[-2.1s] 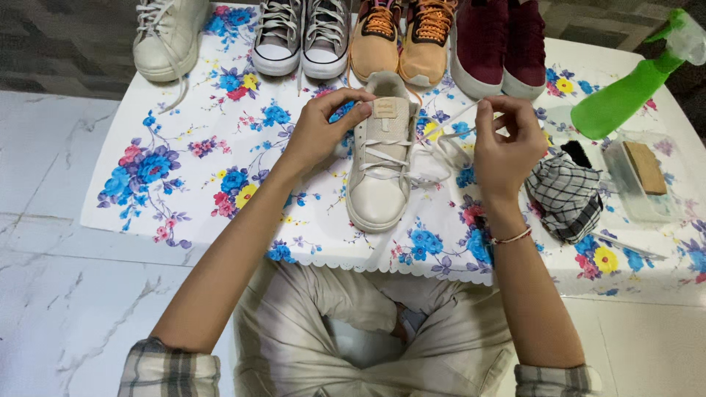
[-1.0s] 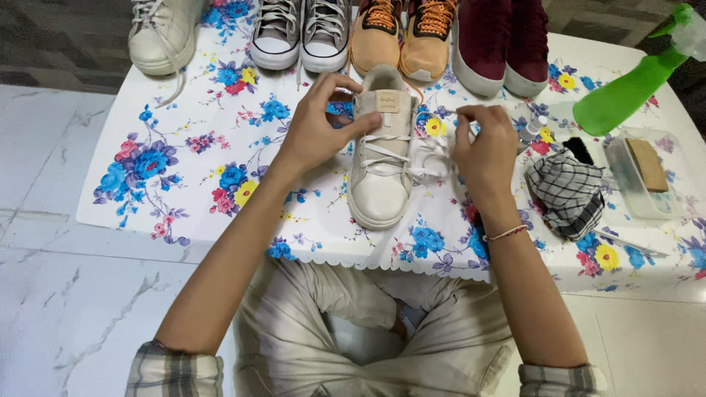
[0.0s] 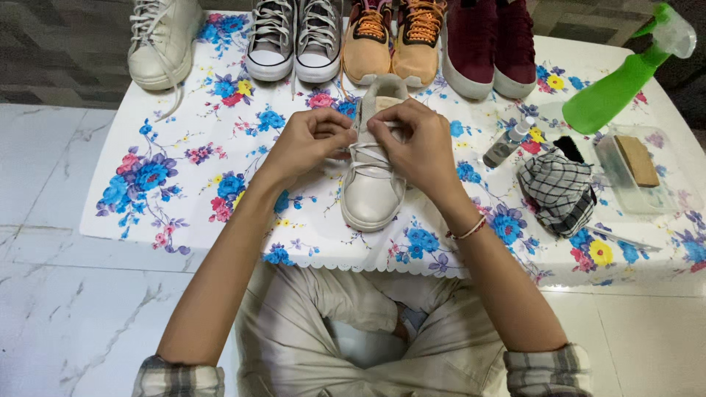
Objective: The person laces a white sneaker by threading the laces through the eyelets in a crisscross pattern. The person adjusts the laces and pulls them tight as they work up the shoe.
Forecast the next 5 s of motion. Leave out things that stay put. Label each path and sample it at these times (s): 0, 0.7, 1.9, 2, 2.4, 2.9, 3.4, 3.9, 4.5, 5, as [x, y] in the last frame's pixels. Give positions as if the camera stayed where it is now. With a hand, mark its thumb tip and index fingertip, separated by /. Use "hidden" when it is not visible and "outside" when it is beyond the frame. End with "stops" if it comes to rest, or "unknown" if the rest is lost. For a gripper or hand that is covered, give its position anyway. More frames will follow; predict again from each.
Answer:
left hand: [354, 139]/[355, 128] [357, 133]/[351, 127] [300, 121]/[297, 125] [300, 120]/[300, 120] [358, 127]/[356, 116] [321, 106]/[323, 109] [343, 114]/[348, 100] [345, 119]/[349, 115] [317, 115]/[316, 115] [347, 124]/[347, 122]
right hand: [372, 121]/[372, 120] [360, 121]/[367, 122] [417, 118]/[420, 122] stops

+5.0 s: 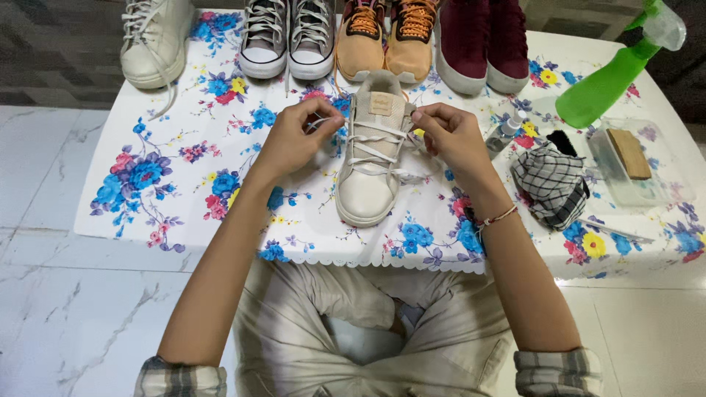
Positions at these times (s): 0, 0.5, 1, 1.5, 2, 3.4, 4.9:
left hand: [340, 121]/[340, 119] [333, 112]/[332, 115] [291, 96]/[279, 119] [277, 130]/[272, 138] [318, 105]/[322, 110] [396, 117]/[399, 112] [348, 85]/[368, 87]

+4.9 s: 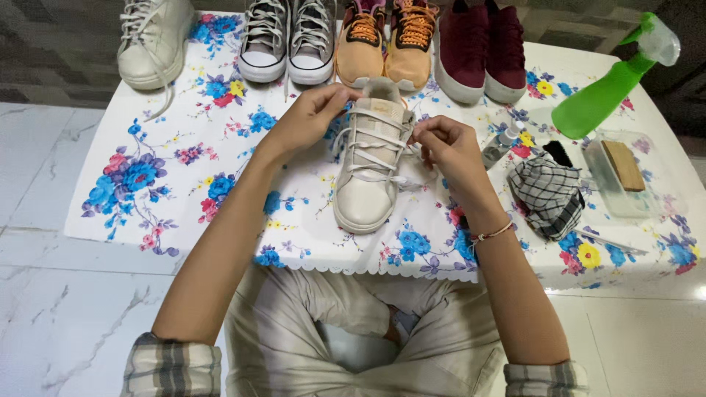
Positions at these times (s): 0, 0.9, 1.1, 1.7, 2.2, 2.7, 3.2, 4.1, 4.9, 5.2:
left hand: [347, 93]/[366, 95] [343, 107]/[363, 94] [352, 109]/[362, 92] [354, 112]/[359, 96] [354, 111]/[358, 98] [354, 113]/[359, 98] [354, 114]/[358, 98] [350, 113]/[346, 104] [352, 120]/[350, 120] [350, 117]/[348, 113]
right hand: [415, 134]/[411, 133] [439, 128]/[425, 117] [412, 137]/[414, 124] [440, 127]/[437, 122] [431, 123]/[422, 114] [410, 131]/[412, 124] [431, 116]/[427, 116] [431, 134]/[431, 128] [401, 111]/[402, 103] [376, 101]/[375, 94]

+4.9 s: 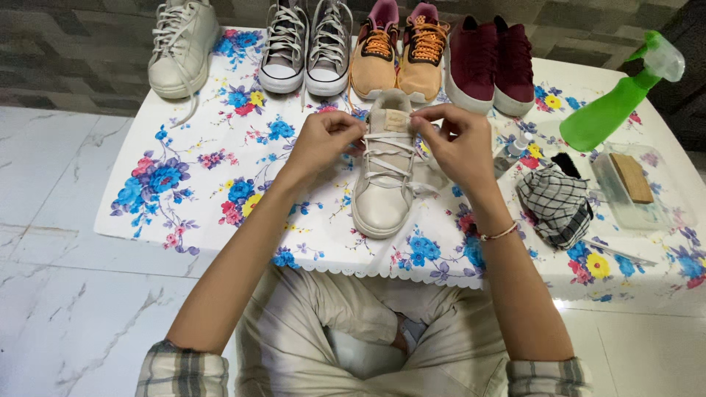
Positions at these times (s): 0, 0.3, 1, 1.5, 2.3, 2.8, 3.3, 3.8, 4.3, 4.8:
left hand: [367, 128]/[365, 129] [365, 125]/[363, 122] [365, 127]/[365, 120] [365, 120]/[366, 119] [355, 116]/[357, 121] [341, 130]/[340, 130] [341, 120]/[349, 97] [358, 119]/[358, 113] [347, 120]/[345, 117] [338, 114]/[336, 113]
right hand: [414, 120]/[415, 113] [391, 111]/[390, 104] [376, 121]/[376, 117] [376, 124]/[373, 119] [415, 97]/[410, 90] [442, 111]/[425, 111] [441, 110]/[426, 109] [438, 116]/[424, 115] [436, 116]/[424, 114] [436, 144]/[430, 138]

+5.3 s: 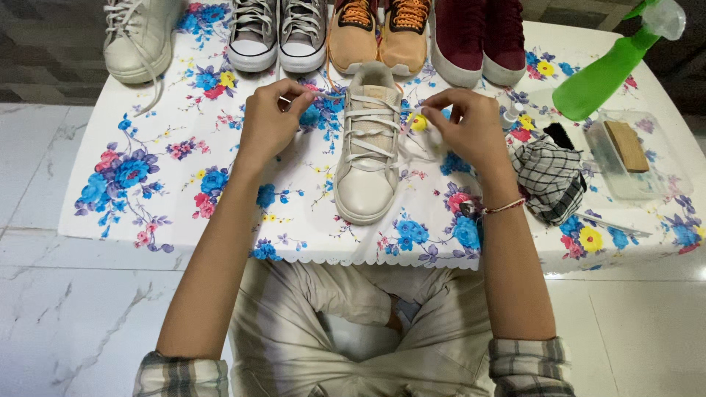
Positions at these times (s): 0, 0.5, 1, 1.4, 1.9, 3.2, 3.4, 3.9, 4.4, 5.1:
white shoelace: [375, 130] [374, 129] [372, 130] [373, 131] [371, 129] [360, 121] [358, 120] [359, 118] [369, 131] [367, 131]
left hand: [311, 95]/[312, 93] [312, 94]/[314, 98] [313, 110]/[314, 110] [312, 93]/[299, 80] [333, 103]/[326, 105] [336, 155]/[341, 151] [335, 156]/[341, 152] [341, 154]/[343, 146] [313, 146]/[314, 139] [276, 119]/[279, 111]
right hand: [427, 109]/[424, 102] [443, 87]/[441, 90] [410, 168]/[407, 153] [417, 132]/[416, 127] [431, 99]/[424, 100] [353, 154]/[356, 146] [351, 153]/[354, 146] [348, 153]/[348, 148] [412, 113]/[402, 120] [416, 107]/[406, 116]

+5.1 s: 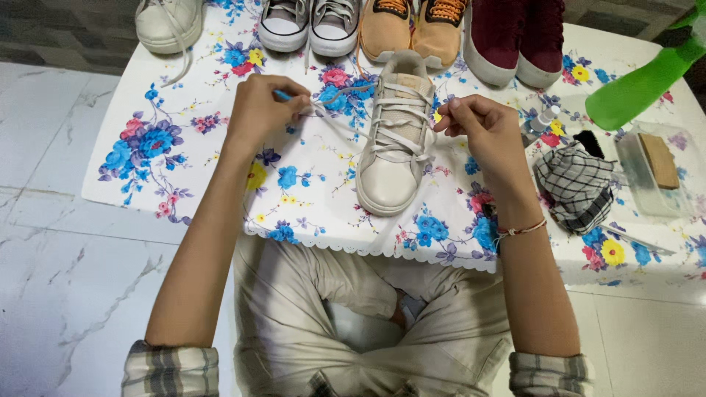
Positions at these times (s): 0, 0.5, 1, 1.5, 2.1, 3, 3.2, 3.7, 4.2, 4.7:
left hand: [303, 102]/[307, 94] [366, 135]/[372, 122] [361, 130]/[362, 127] [323, 100]/[324, 107] [375, 147]/[375, 131] [323, 111]/[342, 93] [368, 137]/[373, 112] [359, 126]/[364, 126] [328, 114]/[332, 115] [313, 111]/[319, 110]
right hand: [450, 101]/[438, 110] [454, 100]/[445, 109] [415, 130]/[427, 125] [421, 125]/[429, 126] [417, 129]/[427, 127] stops

